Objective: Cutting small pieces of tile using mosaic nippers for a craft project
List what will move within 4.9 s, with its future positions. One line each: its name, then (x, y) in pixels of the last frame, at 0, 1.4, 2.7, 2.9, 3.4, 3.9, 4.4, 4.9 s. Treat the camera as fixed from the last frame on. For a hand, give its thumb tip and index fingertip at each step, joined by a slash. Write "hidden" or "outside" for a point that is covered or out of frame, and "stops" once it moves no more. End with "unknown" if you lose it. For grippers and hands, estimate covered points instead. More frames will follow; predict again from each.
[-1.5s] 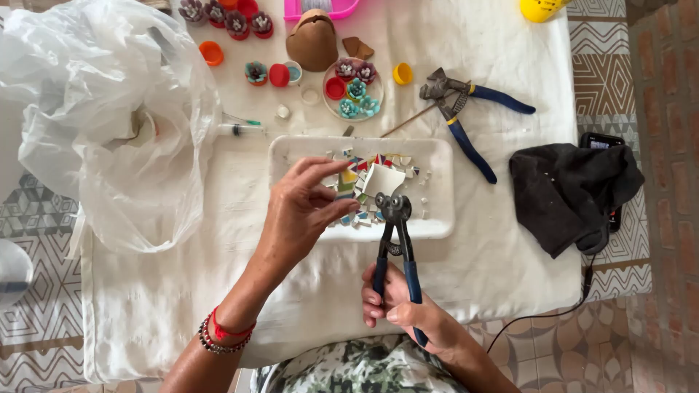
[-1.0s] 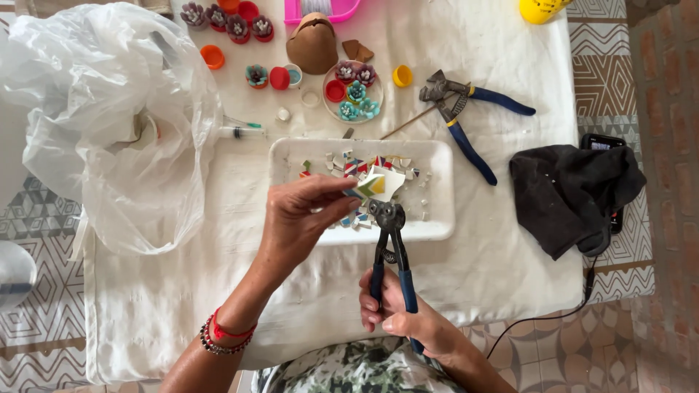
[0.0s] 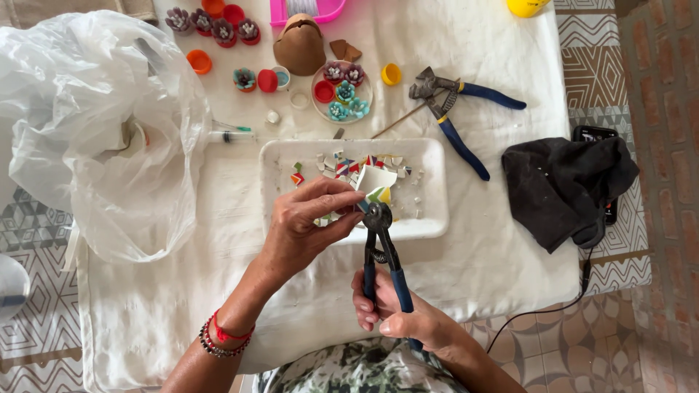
right hand: (384, 326)/(356, 294) (387, 323)/(366, 297) (366, 306)/(357, 295) (367, 299)/(357, 290) (368, 295)/(365, 297) (368, 304)/(367, 299) (382, 317)/(367, 298) (377, 312)/(367, 299)

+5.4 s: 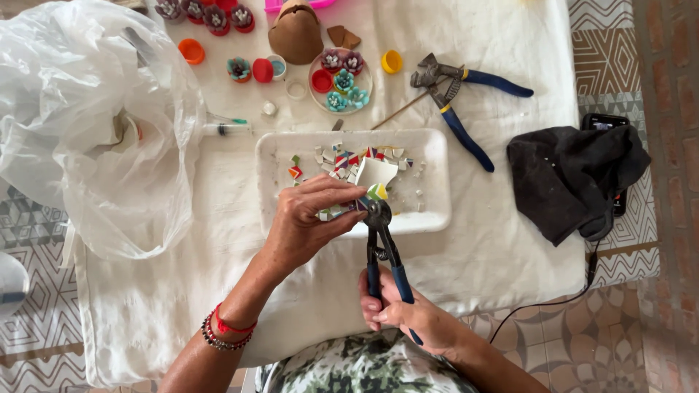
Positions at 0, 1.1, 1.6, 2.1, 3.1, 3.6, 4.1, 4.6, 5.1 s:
yellow, green and blue striped tile piece: (376, 193) (412, 161) stops
small blue and white tile fragment: hidden (357, 201) (353, 192) (352, 188) (353, 191) (356, 197) (354, 192) (358, 201) (358, 201)
left hand: (366, 212)/(366, 194) (362, 211)/(364, 192) (350, 204)/(347, 168) (348, 203)/(347, 184) (352, 203)/(350, 184) (353, 203)/(353, 194) (352, 201)/(349, 192) (358, 204)/(357, 199) (357, 205)/(355, 200)
right hand: (378, 315)/(364, 297) (377, 303)/(381, 295) (384, 309)/(376, 293) (378, 306)/(367, 288) (376, 307)/(364, 290) (376, 312)/(361, 291) (376, 310)/(365, 291) (376, 319)/(352, 286) (377, 317)/(361, 290)

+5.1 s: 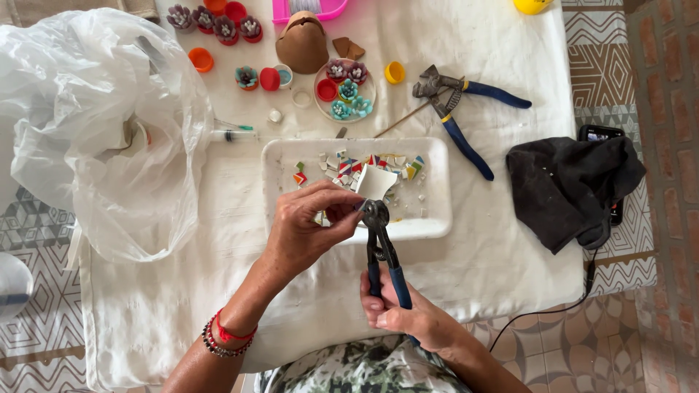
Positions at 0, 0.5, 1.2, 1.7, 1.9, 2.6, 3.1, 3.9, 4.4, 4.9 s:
left hand: (362, 209)/(360, 204) (362, 208)/(360, 204) (367, 221)/(374, 199) (367, 216)/(373, 199) (367, 216)/(371, 198) (367, 216)/(373, 200) (366, 216)/(371, 199) stops

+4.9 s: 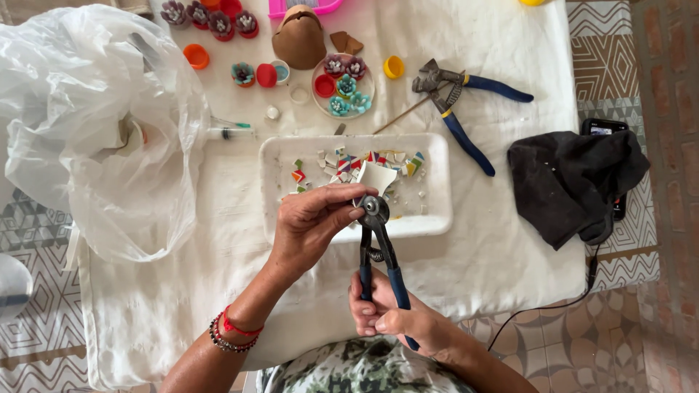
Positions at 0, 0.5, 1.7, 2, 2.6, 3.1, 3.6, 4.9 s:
wheeled mosaic nippers with blue handles: (378, 252) (377, 252) (416, 244) (442, 248) (406, 247) (379, 252) stops
yellow, green and blue striped tile piece: (414, 164) (414, 164) (414, 164) (404, 163) (377, 162) (342, 181) (359, 194) (364, 196)
left hand: (363, 212)/(366, 194) (363, 212)/(366, 194) (344, 186)/(366, 165) (421, 179)/(408, 163) (370, 171)/(368, 160) (342, 201)/(338, 169) (356, 207)/(357, 188) (362, 214)/(361, 185)
right hand: (379, 324)/(357, 298) (372, 320)/(362, 301) (401, 304)/(395, 286) (414, 304)/(412, 285) (391, 312)/(382, 288) (371, 319)/(361, 296) (373, 325)/(353, 295) (382, 321)/(365, 296)

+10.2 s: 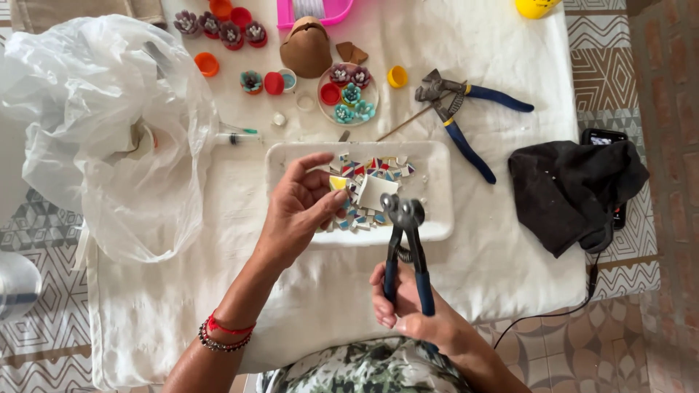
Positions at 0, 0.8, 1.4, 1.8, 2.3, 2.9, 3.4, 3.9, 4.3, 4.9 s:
wheeled mosaic nippers with blue handles: (405, 252) (387, 251) stops
yellow, green and blue striped tile piece: (340, 184) (349, 185) (348, 189) (360, 186) (371, 200) stops
left hand: (342, 193)/(333, 160) (349, 201)/(349, 173) (346, 197)/(351, 177) (350, 197)/(354, 180) (365, 214)/(350, 188) (366, 217)/(353, 190) (366, 216)/(357, 196) (365, 215)/(348, 185) stops
right hand: (396, 324)/(374, 287) (380, 315)/(366, 292) (380, 320)/(360, 295) (383, 320)/(360, 294) (387, 327)/(359, 295) (384, 321)/(367, 299) (384, 320)/(371, 296) (381, 322)/(371, 299) (385, 330)/(356, 295) (385, 323)/(369, 298)

